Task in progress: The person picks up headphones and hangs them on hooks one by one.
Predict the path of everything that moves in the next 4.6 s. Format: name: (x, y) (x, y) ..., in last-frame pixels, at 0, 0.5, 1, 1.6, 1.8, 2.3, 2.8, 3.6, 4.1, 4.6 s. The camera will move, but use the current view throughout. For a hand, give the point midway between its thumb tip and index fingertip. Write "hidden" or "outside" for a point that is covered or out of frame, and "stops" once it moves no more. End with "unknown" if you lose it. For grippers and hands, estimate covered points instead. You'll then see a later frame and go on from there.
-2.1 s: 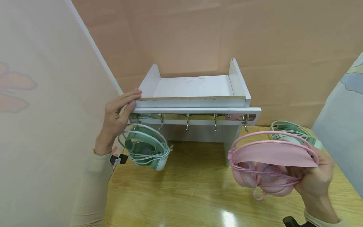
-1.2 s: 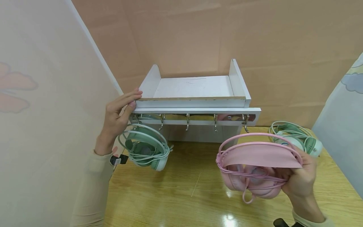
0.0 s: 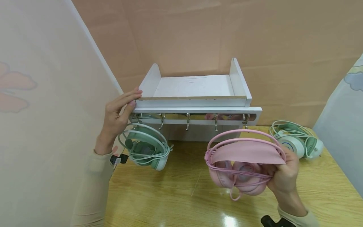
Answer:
pink headphones: (243, 164) (236, 162) (228, 164) (220, 164) (217, 163) (208, 164) (201, 164) (196, 161) (194, 159) (194, 157)
right hand: (277, 158) (266, 153) (256, 155) (247, 154) (245, 152) (236, 156) (225, 157) (219, 153) (216, 151) (215, 150)

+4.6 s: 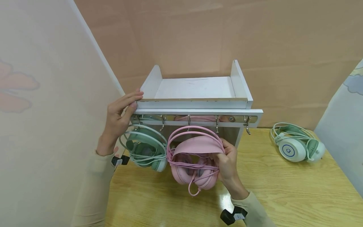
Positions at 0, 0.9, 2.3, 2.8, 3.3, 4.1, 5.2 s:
pink headphones: (195, 158) (194, 158) (194, 153) stops
right hand: (216, 151) (215, 151) (214, 151) (211, 147) (211, 147) (230, 151) (267, 144)

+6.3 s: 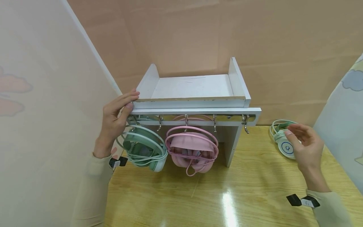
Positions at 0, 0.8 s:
right hand: (294, 129) (300, 122)

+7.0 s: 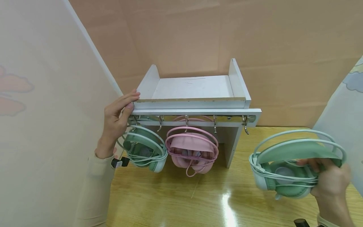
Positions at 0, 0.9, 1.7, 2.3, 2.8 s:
mint green headphones: (295, 165) (270, 163) (255, 161) (253, 158) hidden
right hand: (326, 159) (298, 155) (279, 150) (276, 150) unknown

